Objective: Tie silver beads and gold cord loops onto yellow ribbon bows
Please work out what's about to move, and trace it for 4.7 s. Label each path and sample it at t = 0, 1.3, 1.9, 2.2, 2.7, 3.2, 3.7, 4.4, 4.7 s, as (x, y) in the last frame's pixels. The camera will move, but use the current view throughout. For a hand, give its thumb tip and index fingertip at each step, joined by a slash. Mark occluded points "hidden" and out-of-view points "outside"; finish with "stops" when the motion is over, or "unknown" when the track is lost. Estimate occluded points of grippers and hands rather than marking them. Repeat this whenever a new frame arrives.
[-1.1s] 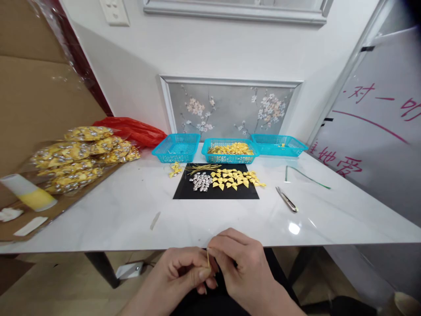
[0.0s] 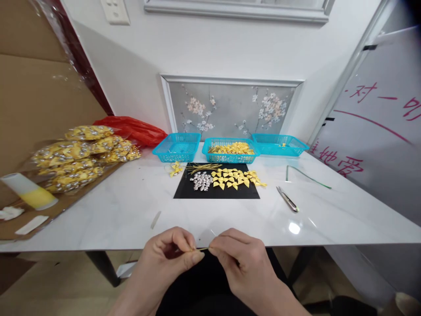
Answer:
yellow thread with needle: (203, 249) (228, 231) (226, 254) (207, 254) (213, 260) (212, 250) (205, 250) (205, 256) (209, 254)
left hand: (203, 250)/(186, 261) (212, 238)/(226, 244) (205, 241)/(201, 259) (193, 239)/(192, 254) (220, 274)/(214, 303) (205, 255)/(202, 274) (198, 250)/(189, 271) (195, 253)/(178, 257) (194, 253)/(177, 257)
right hand: (220, 244)/(207, 259) (236, 228)/(228, 238) (240, 228)/(232, 239) (223, 250)/(211, 261) (227, 245)/(212, 256) (235, 247)/(213, 233) (231, 249)/(214, 261) (231, 253)/(213, 264) (241, 250)/(223, 260)

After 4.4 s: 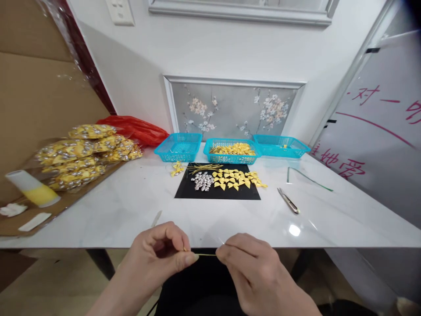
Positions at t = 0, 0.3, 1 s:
yellow thread with needle: (207, 255) (210, 253) (216, 253)
left hand: (197, 252)/(179, 256) (196, 252)/(178, 256) (194, 260)/(178, 266)
right hand: (232, 253)/(214, 263) (241, 250)/(224, 259) (253, 244)/(237, 247)

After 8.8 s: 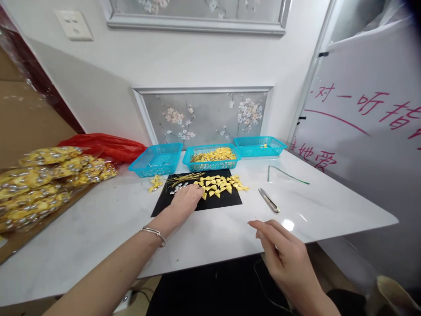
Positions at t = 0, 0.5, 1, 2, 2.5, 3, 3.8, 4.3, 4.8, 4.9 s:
yellow ribbon bow: (201, 194) (204, 228) (197, 263) (198, 295) (200, 270) (194, 260) (191, 261) (189, 254) stops
left hand: (209, 195)/(209, 187) (210, 228)/(210, 221) (199, 259)/(201, 256) (199, 270)/(203, 252) (198, 266)/(198, 264) (191, 261)/(188, 250) (193, 259)/(187, 255) (190, 259)/(190, 250) stops
right hand: (264, 233)/(250, 226) (222, 238)/(221, 245) (208, 262)/(213, 277) (207, 264)/(193, 275) (203, 260)/(206, 281) (214, 248)/(202, 257) (205, 256)/(194, 266) (207, 261)/(192, 273) (208, 261)/(197, 287) (208, 262)/(196, 282)

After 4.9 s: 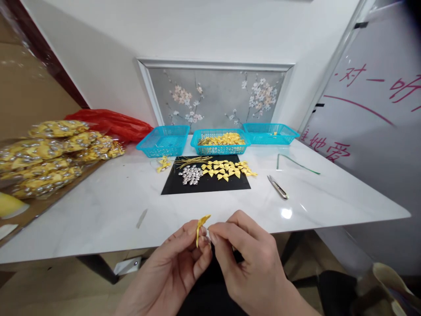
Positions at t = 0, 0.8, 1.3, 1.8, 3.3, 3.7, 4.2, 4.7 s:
yellow ribbon bow: (201, 226) (203, 228) (206, 232) (203, 234) (208, 237) (209, 241) (210, 245) (210, 249)
left hand: (200, 231)/(202, 221) (205, 227)/(198, 229) (203, 231)/(200, 235) (203, 239)/(200, 231) (204, 234)/(204, 239) (204, 239)/(205, 244) (206, 239)/(205, 247) (210, 241)/(208, 249)
right hand: (221, 234)/(210, 251) (221, 234)/(210, 249) (224, 234)/(208, 240) (223, 234)/(204, 237) (230, 236)/(213, 245) (225, 236)/(211, 249) stops

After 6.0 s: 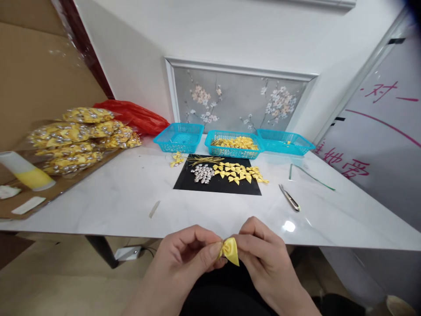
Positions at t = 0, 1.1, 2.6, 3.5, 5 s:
yellow ribbon bow: (228, 250) (223, 234) (224, 242) (229, 249) (231, 255)
left hand: (226, 243)/(225, 254) (222, 240)/(223, 244) (223, 235)/(224, 241) (229, 241)/(228, 248) (229, 247)/(230, 254)
right hand: (237, 241)/(221, 252) (231, 243)/(217, 250) (219, 247)/(221, 246) (225, 248)/(224, 254) (228, 250)/(229, 262)

